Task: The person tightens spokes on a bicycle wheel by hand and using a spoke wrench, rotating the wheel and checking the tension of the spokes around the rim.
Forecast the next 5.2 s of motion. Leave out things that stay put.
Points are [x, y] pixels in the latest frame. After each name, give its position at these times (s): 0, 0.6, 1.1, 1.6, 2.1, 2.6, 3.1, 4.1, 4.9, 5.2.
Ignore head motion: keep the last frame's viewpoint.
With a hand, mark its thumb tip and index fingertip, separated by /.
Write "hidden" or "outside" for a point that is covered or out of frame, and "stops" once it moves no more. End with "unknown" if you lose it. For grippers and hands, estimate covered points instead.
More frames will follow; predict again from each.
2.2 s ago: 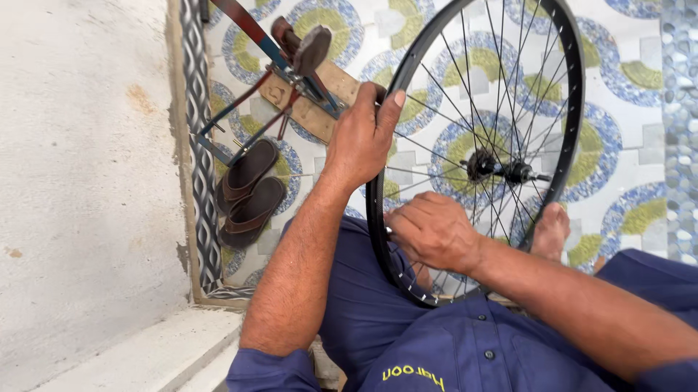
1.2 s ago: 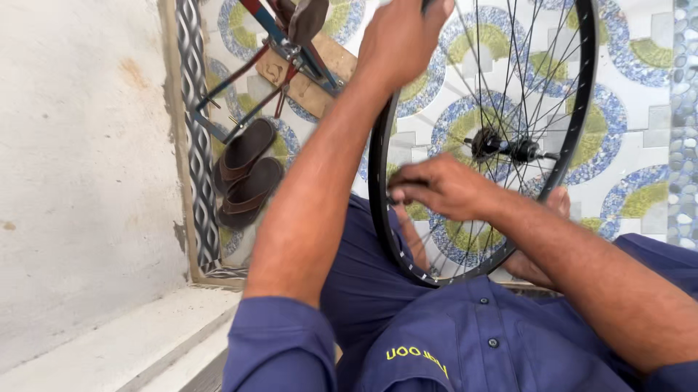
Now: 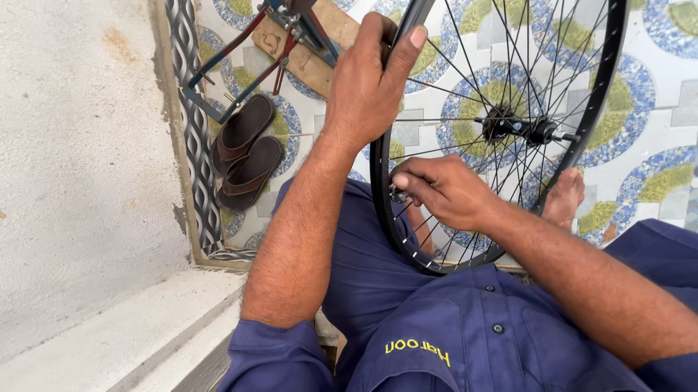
black spoked bicycle wheel: [506, 122] [504, 122] [505, 115] [502, 125] [506, 126] [507, 120] [516, 117] [517, 120] [520, 118] [512, 119]
round silver spoke wrench: [398, 192] [399, 189] [400, 183] [396, 194] [402, 194] [396, 186] [399, 186] [401, 186] [421, 168] [393, 175]
left hand: [416, 42]/[397, 50] [417, 42]/[397, 48] [418, 36]/[396, 39] [416, 42]/[396, 45] [420, 42]/[398, 51] [416, 35]/[395, 50] [418, 38]/[397, 53] [408, 29]/[397, 52] [420, 43]/[398, 10] [402, 34]/[394, 22]
right hand: [401, 183]/[399, 183] [401, 217]/[388, 179] [395, 196]/[395, 170] [404, 194]/[402, 178] [407, 209]/[401, 187] [406, 200]/[400, 176] [407, 203]/[408, 184] [402, 200]/[394, 174] [419, 188]/[423, 163] [394, 177]/[394, 170]

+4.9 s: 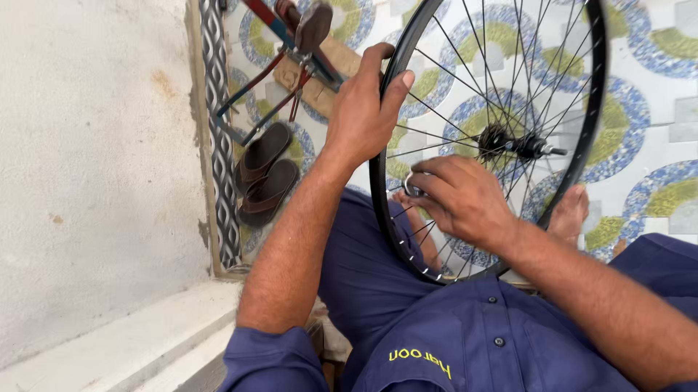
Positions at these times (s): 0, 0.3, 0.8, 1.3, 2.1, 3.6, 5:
black spoked bicycle wheel: [501, 137] [492, 138] [495, 135] [494, 136] [486, 138] [487, 135] [491, 121]
round silver spoke wrench: [413, 185] [390, 193] [394, 197] [394, 197] [389, 207] [398, 204] [442, 197]
left hand: [407, 77]/[387, 51] [390, 70]/[384, 61] [397, 67]/[387, 67] [399, 64]/[387, 62] [397, 70]/[390, 68] [402, 69]/[390, 63] [484, 18]/[475, 19]
right hand: [413, 203]/[415, 180] [391, 195]/[391, 189] [401, 217]/[405, 196] [393, 217]/[389, 190] [392, 208]/[391, 193] [406, 222]/[411, 203] [435, 190]/[432, 187]

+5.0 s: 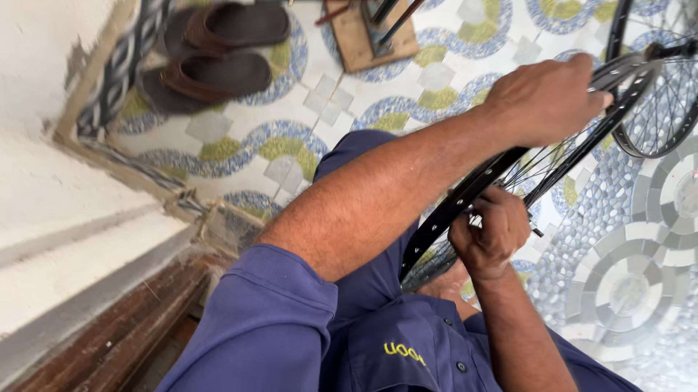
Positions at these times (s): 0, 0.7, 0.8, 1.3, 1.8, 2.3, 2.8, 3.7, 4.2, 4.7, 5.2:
black spoked bicycle wheel: [529, 174] [558, 190] [554, 195] [554, 194] [550, 188] [556, 189] [561, 188] [566, 194] [558, 195] [561, 198] [540, 195]
round silver spoke wrench: [476, 217] [467, 193] [445, 191] [447, 196] [440, 188] [445, 187] [422, 185] [454, 195] [422, 192] [440, 194] [455, 213]
left hand: [604, 100]/[580, 91] [542, 94]/[518, 62] [552, 90]/[509, 69] [571, 86]/[513, 82] [559, 80]/[512, 75] [574, 84]/[523, 78] [574, 79]/[523, 70] [578, 91]/[528, 84] [566, 92]/[523, 83] [572, 91]/[524, 85] [582, 74]/[568, 37]
right hand: [466, 206]/[477, 204] [460, 211]/[472, 195] [449, 196]/[448, 185] [436, 220]/[455, 205] [442, 202]/[430, 180] [451, 206]/[446, 168] [423, 205]/[425, 181] [468, 214]/[455, 182] [419, 213]/[419, 197] [445, 209]/[426, 182] [458, 220]/[453, 203]

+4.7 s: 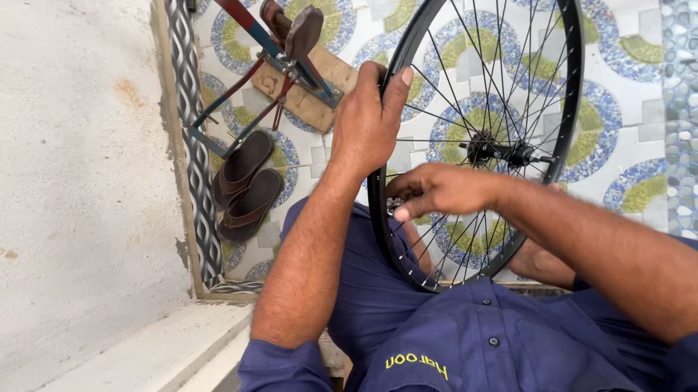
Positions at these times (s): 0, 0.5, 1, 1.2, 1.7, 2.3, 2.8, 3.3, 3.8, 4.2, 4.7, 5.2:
black spoked bicycle wheel: [487, 147] [489, 147] [479, 146] [478, 145] [466, 142] [464, 149] [465, 146] [471, 143] [472, 155] [472, 146] stops
round silver spoke wrench: [396, 205] [412, 214] [384, 196] [384, 198] [387, 203] [382, 204] [388, 205] [385, 202] [388, 211] [385, 211] [388, 202] [384, 207]
left hand: [405, 77]/[386, 89] [423, 46]/[401, 25] [398, 77]/[377, 67] [398, 79]/[379, 64] [391, 77]/[379, 68] [395, 81]/[384, 77] [395, 80]/[378, 73] [392, 77]/[380, 66] [401, 86]/[388, 83] [396, 78]/[381, 74] [397, 75]/[385, 63] [396, 78]/[382, 77]
right hand: [399, 217]/[386, 200] [416, 220]/[407, 207] [387, 196]/[383, 186] [388, 202]/[392, 199] [385, 202]/[384, 186] [387, 228]/[389, 206] [392, 221]/[389, 197] [391, 222]/[382, 195] [393, 223]/[380, 203] [390, 226]/[392, 206] [393, 220]/[382, 198] [391, 217]/[387, 203]

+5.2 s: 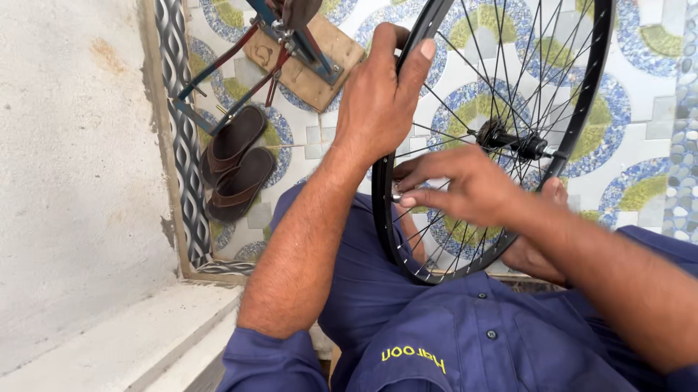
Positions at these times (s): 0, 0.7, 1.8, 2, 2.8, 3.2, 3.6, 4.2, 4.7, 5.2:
black spoked bicycle wheel: [502, 134] [514, 129] [498, 130] [501, 123] [504, 134] [508, 129] [507, 127] [512, 135] [502, 134] [521, 116]
round silver spoke wrench: [399, 194] [405, 186] [396, 179] [398, 177] [401, 187] [400, 186] [398, 185] [403, 184] [397, 183] [407, 168]
left hand: [426, 48]/[407, 46] outside [423, 36]/[401, 19] [422, 32]/[404, 19] [433, 47]/[406, 55] [428, 41]/[402, 46] [426, 42]/[403, 48] [435, 44]/[410, 55] outside [422, 41]/[400, 41]
right hand: [406, 205]/[402, 189] [409, 194]/[407, 165] [401, 207]/[405, 186] [395, 184]/[392, 157] [410, 201]/[396, 166] [405, 203]/[405, 176] [407, 200]/[391, 169] [411, 201]/[396, 168] [399, 198]/[403, 167] [414, 176]/[406, 157]

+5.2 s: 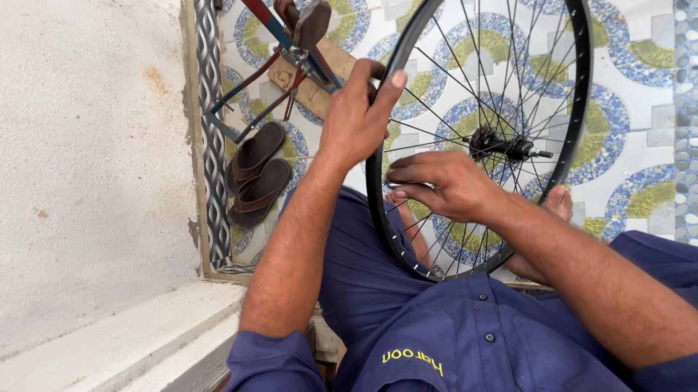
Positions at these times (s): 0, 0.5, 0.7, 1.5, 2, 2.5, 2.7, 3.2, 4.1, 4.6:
black spoked bicycle wheel: [490, 139] [475, 153] [474, 148] [472, 145] [472, 148] [472, 149] [471, 147] [469, 147] [480, 149] [480, 145]
round silver spoke wrench: [393, 187] [383, 204] [386, 200] [390, 204] [384, 204] [381, 207] [387, 207] [389, 205] [382, 206] [388, 207]
left hand: [398, 80]/[382, 81] [401, 80]/[388, 81] [400, 79]/[394, 76] [401, 74]/[390, 84] [401, 76]/[388, 86] [401, 76]/[391, 87] [400, 74]/[389, 86] [401, 73]/[389, 84] [405, 75]/[392, 93] [407, 69]/[394, 85]
right hand: [400, 194]/[391, 178] [390, 217]/[395, 206] [391, 208]/[378, 184] [394, 218]/[389, 198] [389, 227]/[392, 208] [379, 213]/[379, 198] [394, 220]/[402, 208] [390, 228]/[392, 204] [385, 216]/[383, 198] [394, 212]/[397, 199]

